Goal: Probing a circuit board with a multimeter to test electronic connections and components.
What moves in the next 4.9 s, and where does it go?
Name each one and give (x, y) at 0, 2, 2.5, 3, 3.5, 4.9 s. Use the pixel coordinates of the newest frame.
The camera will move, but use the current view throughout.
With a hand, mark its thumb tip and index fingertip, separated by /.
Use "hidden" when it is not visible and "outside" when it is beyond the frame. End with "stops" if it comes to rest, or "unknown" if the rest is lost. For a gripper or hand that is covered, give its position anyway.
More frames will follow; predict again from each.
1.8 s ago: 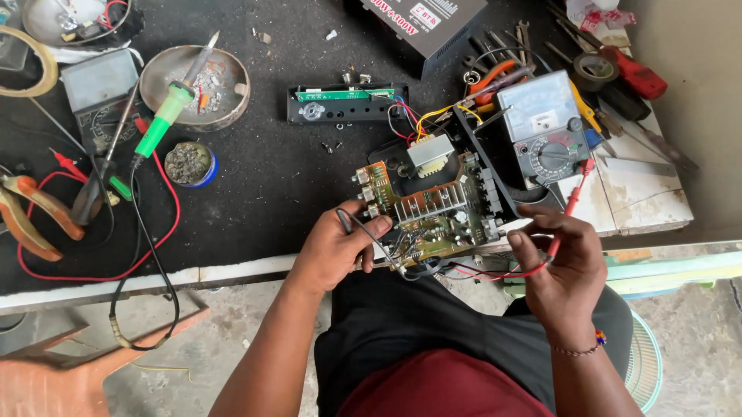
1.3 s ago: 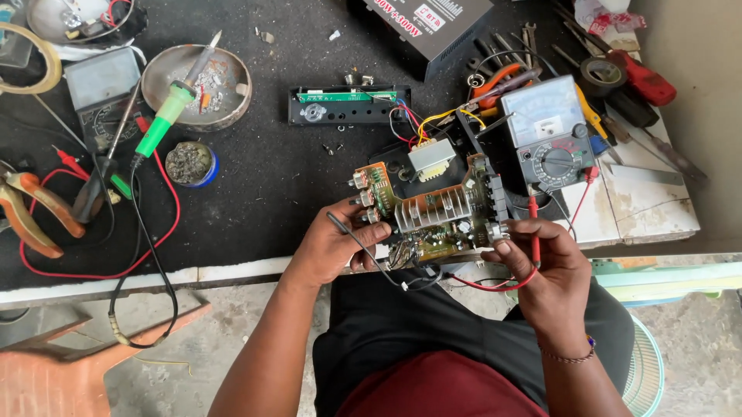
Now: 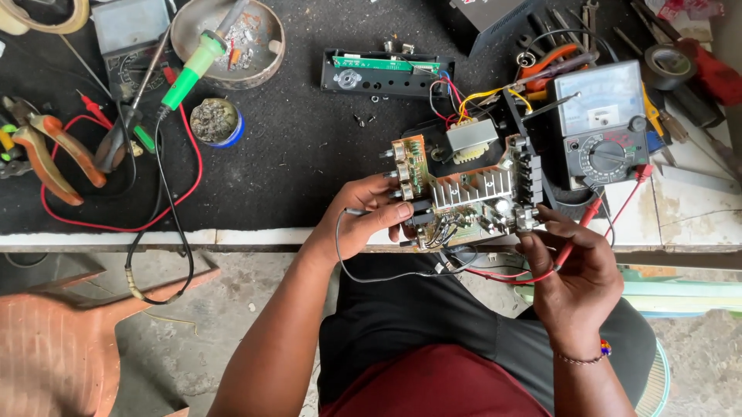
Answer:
red multimeter probe: (581, 226) hidden hidden (663, 240) (586, 213) (575, 220)
left hand: (407, 211)/(421, 196) (409, 201)/(421, 193) (412, 200)/(420, 191) (403, 201)/(413, 190) (404, 204)/(414, 190) (404, 196)/(404, 174)

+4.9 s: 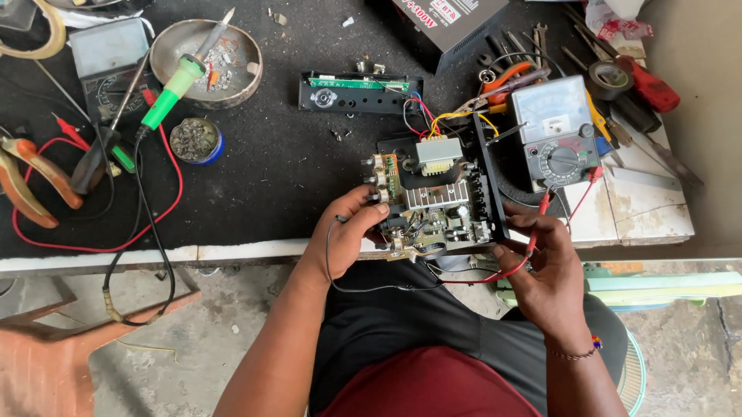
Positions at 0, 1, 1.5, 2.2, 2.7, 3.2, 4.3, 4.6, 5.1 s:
left hand: (383, 205)/(382, 185) (382, 205)/(381, 187) (385, 205)/(374, 182) (385, 206)/(383, 186) (386, 205)/(395, 197) (389, 204)/(397, 195) (392, 204)/(400, 194) (393, 203)/(401, 190) (391, 201)/(394, 183)

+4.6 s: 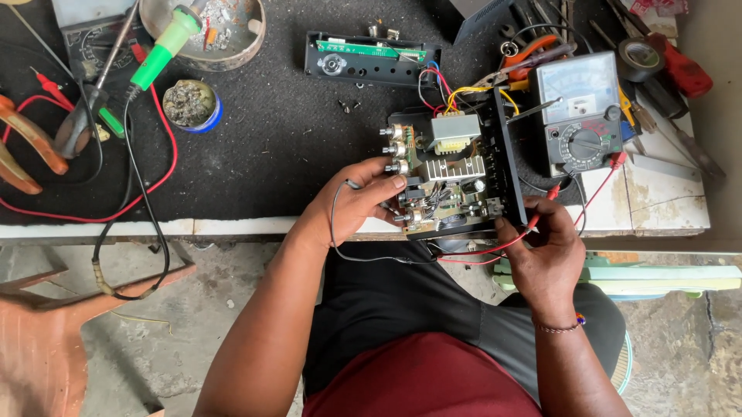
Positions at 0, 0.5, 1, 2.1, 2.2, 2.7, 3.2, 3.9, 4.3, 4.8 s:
black multimeter probe: (355, 185) (359, 186) (357, 184) (354, 185) (353, 186) (352, 186) (348, 187) (341, 194) stops
left hand: (405, 183)/(413, 169) (402, 182)/(404, 162) (399, 180)/(389, 154) (404, 181)/(387, 146) (402, 182)/(388, 146) (397, 183)/(382, 155) (394, 181)/(383, 150) (389, 178)/(383, 138) (393, 178)/(391, 136) (394, 175)/(388, 135)

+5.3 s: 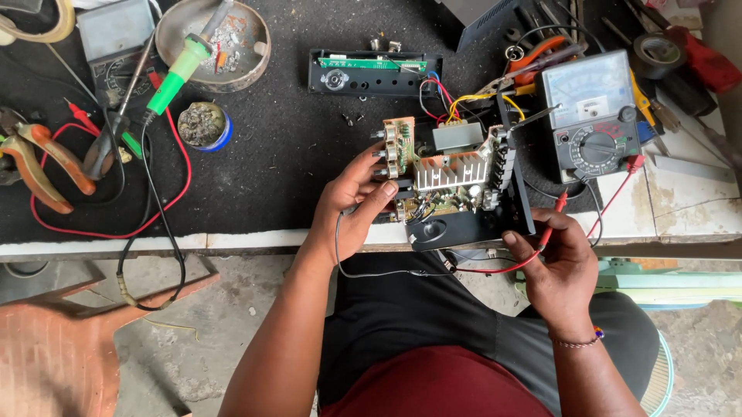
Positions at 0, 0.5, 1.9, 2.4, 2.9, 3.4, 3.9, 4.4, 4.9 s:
amplifier circuit board with heatsink: (448, 175) (450, 176) (448, 170) (444, 179) (444, 199) stops
red multimeter probe: (553, 217) (554, 216) (554, 222) (556, 219) (556, 221) (594, 254) (493, 231) (467, 227) (483, 225)
black multimeter probe: (349, 210) (350, 210) (353, 196) (336, 191) (342, 200) (351, 200) stops
left hand: (392, 187)/(386, 148) (392, 184)/(386, 144) (390, 178)/(380, 144) (384, 181)/(383, 155) (391, 195)/(387, 172) (395, 199)/(380, 168) (394, 203)/(378, 163) stops
right hand: (516, 239)/(539, 219) (515, 238)/(540, 219) (515, 236)/(542, 222) (519, 236)/(544, 217) (517, 240)/(541, 222) (530, 257)/(559, 254) (449, 251)/(467, 247) (427, 253)/(438, 247) (441, 247)/(459, 244)

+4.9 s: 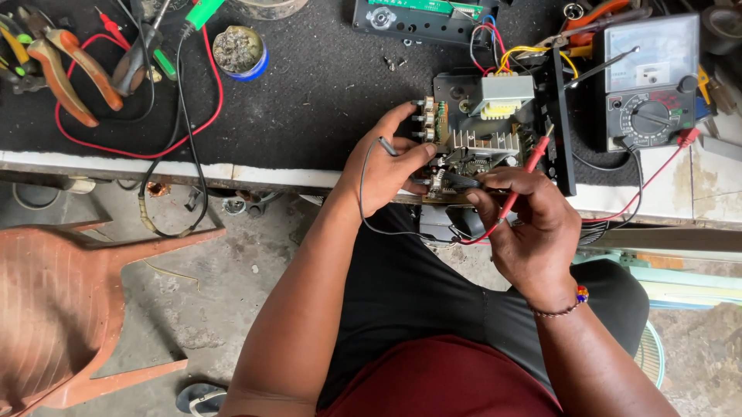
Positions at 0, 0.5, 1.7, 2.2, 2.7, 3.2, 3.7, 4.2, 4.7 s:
red multimeter probe: (526, 174) (523, 175) (520, 190) (497, 210) (529, 192) (513, 190) (503, 194) (497, 197) (497, 213)
right hand: (477, 195)/(498, 192) (475, 195)/(486, 189) (476, 208)/(490, 196) (454, 228)/(466, 217) (481, 208)/(501, 196) (481, 209)/(488, 202) (473, 216)/(478, 207) (468, 218)/(472, 208) (474, 220)/(479, 214)

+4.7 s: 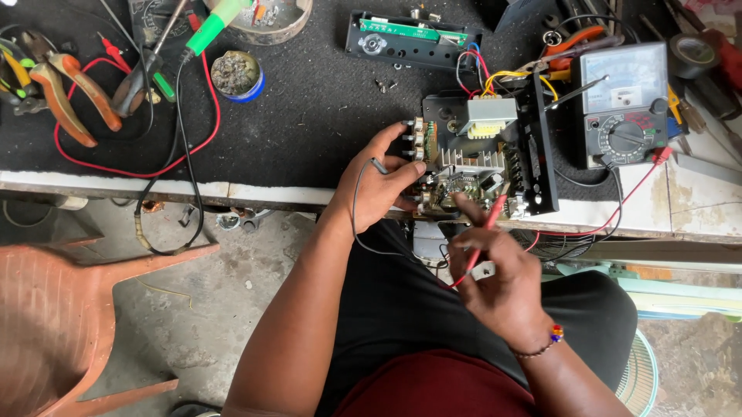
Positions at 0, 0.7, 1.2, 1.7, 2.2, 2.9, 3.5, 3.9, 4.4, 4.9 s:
red multimeter probe: (486, 229) (505, 220) (495, 219) (509, 215) (511, 204) (509, 199) (501, 199) (505, 204) (482, 243) (499, 218)
left hand: (421, 163)/(400, 125) (420, 163)/(400, 126) (419, 162)/(399, 126) (419, 163)/(399, 128) (421, 163)/(400, 127) (420, 163)/(400, 127) (420, 163)/(400, 126) (421, 164)/(401, 124) (422, 165)/(410, 113) (423, 166)/(407, 114)
right hand: (464, 236)/(468, 230) (471, 232)/(480, 231) (463, 235)/(469, 232) (473, 232)/(480, 226) (480, 223)/(485, 218) (473, 220)/(479, 210) (474, 221)/(473, 206) (471, 224)/(469, 216) (463, 267)/(456, 262) (465, 232)/(469, 226)

